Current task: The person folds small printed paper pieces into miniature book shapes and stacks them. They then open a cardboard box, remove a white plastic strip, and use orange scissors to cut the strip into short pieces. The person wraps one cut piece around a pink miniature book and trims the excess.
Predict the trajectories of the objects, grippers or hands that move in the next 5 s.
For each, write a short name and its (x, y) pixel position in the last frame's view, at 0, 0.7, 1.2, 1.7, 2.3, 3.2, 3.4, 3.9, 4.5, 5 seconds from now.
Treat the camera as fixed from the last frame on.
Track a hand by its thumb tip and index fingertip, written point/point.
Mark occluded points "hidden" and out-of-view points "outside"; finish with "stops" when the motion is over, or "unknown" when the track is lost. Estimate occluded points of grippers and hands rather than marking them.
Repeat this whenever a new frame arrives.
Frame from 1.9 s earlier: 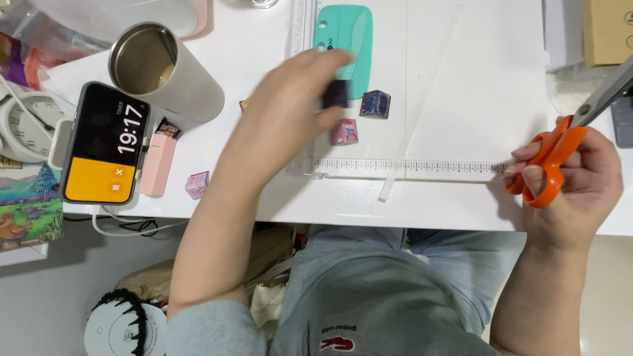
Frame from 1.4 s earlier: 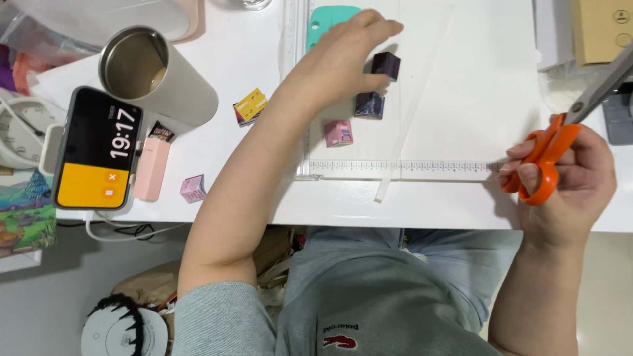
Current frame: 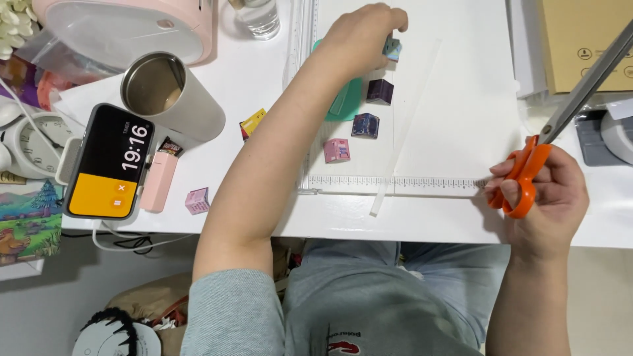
orange-handled scissors: (539, 148) (511, 199) (534, 154) (539, 150) (542, 145) stops
pink miniature book with blue cover art: (336, 150) (336, 150) (336, 150) (336, 150) (336, 150) (352, 156) stops
light blue miniature book: (392, 48) (386, 63) stops
pale pink miniature book with lettering: (198, 201) (186, 201) (296, 130) (390, 34) (381, 39) stops
teal hole punch: (338, 84) (338, 84) (338, 84) (338, 84) (338, 84) (338, 84) (338, 84) (338, 84) (330, 47) (328, 47)
left hand: (372, 62)/(392, 34) (200, 196)/(173, 203) (288, 143)/(294, 111) (383, 36)/(397, 18) (354, 96)/(358, 86) (336, 156)/(350, 135) (338, 161)/(352, 136) (332, 124)/(338, 92) (331, 90)/(323, 75) (363, 139)/(366, 116)
right hand: (503, 179)/(527, 153) (512, 181)/(502, 171) (501, 183)/(526, 156) (504, 184)/(530, 156) (506, 179)/(532, 152) (512, 170)/(540, 143) (513, 171)/(540, 138) (514, 171)/(540, 140) (507, 175)/(533, 146) (511, 174)/(533, 150)

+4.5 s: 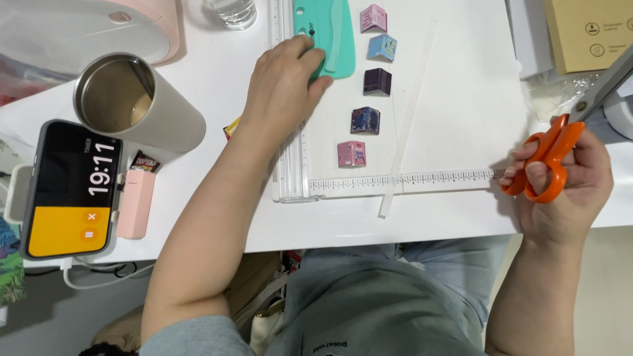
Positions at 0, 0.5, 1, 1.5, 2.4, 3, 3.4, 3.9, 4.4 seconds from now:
pink miniature book with blue cover art: (351, 153) (351, 153) (351, 153) (360, 153) (386, 166) (390, 182) (387, 177) (354, 156) hidden
navy patterned miniature book: (365, 121) (367, 119) (345, 110) stops
left hand: (326, 81)/(317, 64) (370, 134)/(371, 108) (344, 124)/(346, 107) (362, 172)/(363, 150) (369, 176)/(393, 127) (367, 194)/(399, 154) (373, 180)/(403, 150) (357, 162)/(375, 145) (409, 180)/(395, 161)

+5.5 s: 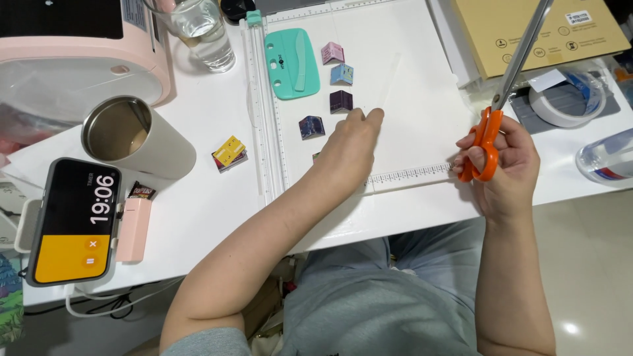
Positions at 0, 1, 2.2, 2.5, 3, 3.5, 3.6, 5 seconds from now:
orange-handled scissors: (494, 112) (495, 111) (440, 106) (436, 101) stops
long white plastic strip: (381, 111) (366, 141) (365, 72) (360, 63) (462, 24) (424, 110) (428, 118) (441, 127)
pink miniature book with blue cover art: hidden hidden (323, 167) (323, 167) (331, 160) (339, 148) (347, 149) (346, 112)
left hand: (344, 151)/(370, 139) (357, 144)/(377, 134) (361, 100)/(366, 78) (360, 97)/(363, 74) (327, 181)/(329, 153) (349, 168)/(346, 144) (355, 161)/(356, 143) (342, 118)/(349, 106)
right hand: (470, 148)/(484, 119) (470, 146)/(485, 119) (443, 129)/(443, 125) (375, 146)/(371, 144) (392, 97)/(393, 91) (363, 124)/(363, 125) (362, 125)/(365, 124) (373, 114)/(378, 103)

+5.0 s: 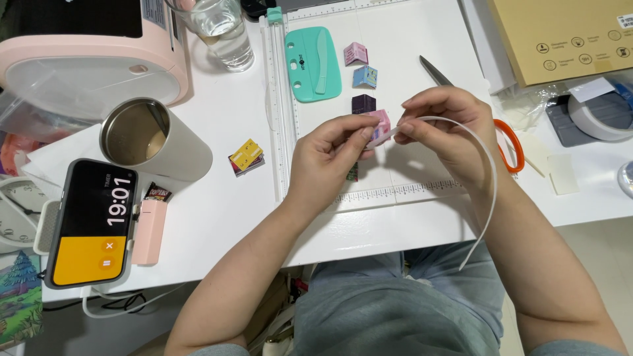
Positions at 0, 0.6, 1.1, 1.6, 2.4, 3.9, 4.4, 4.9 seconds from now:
long white plastic strip: (482, 146) (485, 145) (488, 147) (486, 149) (487, 146) (486, 149) (464, 143) (464, 145)
left hand: (369, 130)/(377, 118) (381, 147)/(382, 121) (378, 145)/(381, 121) (381, 148)/(383, 124) (383, 149)/(371, 111) (380, 151)/(365, 115) (370, 143)/(357, 114) (378, 154)/(368, 123)
right hand: (402, 125)/(408, 113) (406, 120)/(413, 115) (397, 131)/(409, 121) (394, 136)/(411, 124) (405, 134)/(424, 124) (413, 146)/(420, 130) (450, 127)/(450, 113) (486, 148)/(509, 152)

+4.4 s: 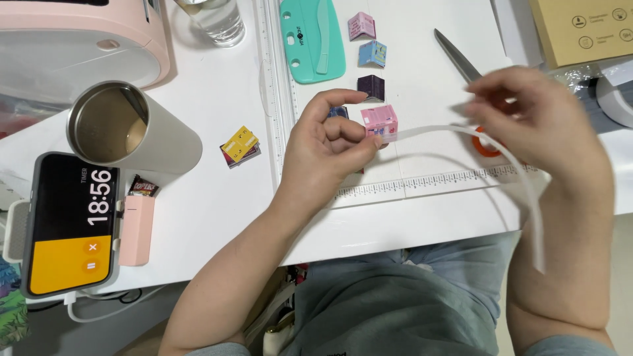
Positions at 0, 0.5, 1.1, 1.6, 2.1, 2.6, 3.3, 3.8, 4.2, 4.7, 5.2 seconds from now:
orange-handled scissors: (479, 84) (498, 98) (575, 222) (427, 251) (425, 250) (427, 250) (426, 250) (426, 249) (435, 246) (451, 246) (446, 247)
long white plastic strip: (492, 141) (489, 141) (486, 134) (478, 107) (472, 115) (466, 119) (467, 117) (468, 115) (487, 119) (499, 118) (496, 119)
pink miniature book with blue cover art: (380, 122) (391, 132) (397, 134) (396, 129) (402, 135) (403, 135) (405, 135) (405, 136) (405, 131) (399, 145) (393, 142)
left hand: (379, 139)/(364, 103) (388, 150)/(377, 113) (393, 153)/(383, 117) (393, 150)/(385, 112) (402, 159)/(396, 123) (403, 159)/(398, 126) (406, 161)/(400, 128) (406, 162)/(400, 129) (405, 149)/(394, 127) (399, 149)/(397, 141) (443, 183)/(435, 166)
right hand: (469, 116)/(469, 100) (503, 138)/(527, 142) (544, 265)/(538, 269) (426, 294)/(416, 280) (421, 292)/(411, 272) (419, 290)/(411, 260) (415, 289)/(410, 266) (416, 291)/(410, 263) (423, 289)/(418, 261) (436, 288)/(433, 266) (430, 292)/(434, 280)

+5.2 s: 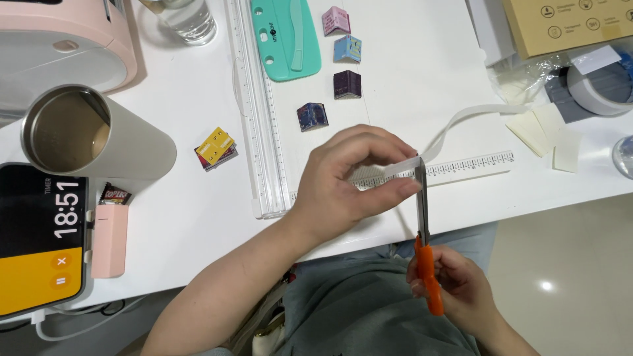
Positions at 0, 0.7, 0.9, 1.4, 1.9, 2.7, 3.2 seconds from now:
orange-handled scissors: (424, 242) (413, 257) (411, 257) (410, 256) (405, 252) (398, 250) (459, 279)
long white plastic strip: (459, 115) (443, 121) (443, 121) (440, 119) (431, 113) (444, 119) (452, 129)
left hand: (411, 180)/(404, 164) (400, 178)/(399, 184) (399, 177)/(397, 185) (398, 175)/(395, 183) (396, 173)/(394, 179) (394, 166)/(389, 166) (387, 152)/(380, 158)
right hand: (411, 287)/(414, 276) (412, 300)/(398, 280) (408, 298)/(396, 280) (404, 295)/(396, 281) (400, 291)/(388, 268) (397, 290)/(393, 284) (469, 312)/(470, 301)

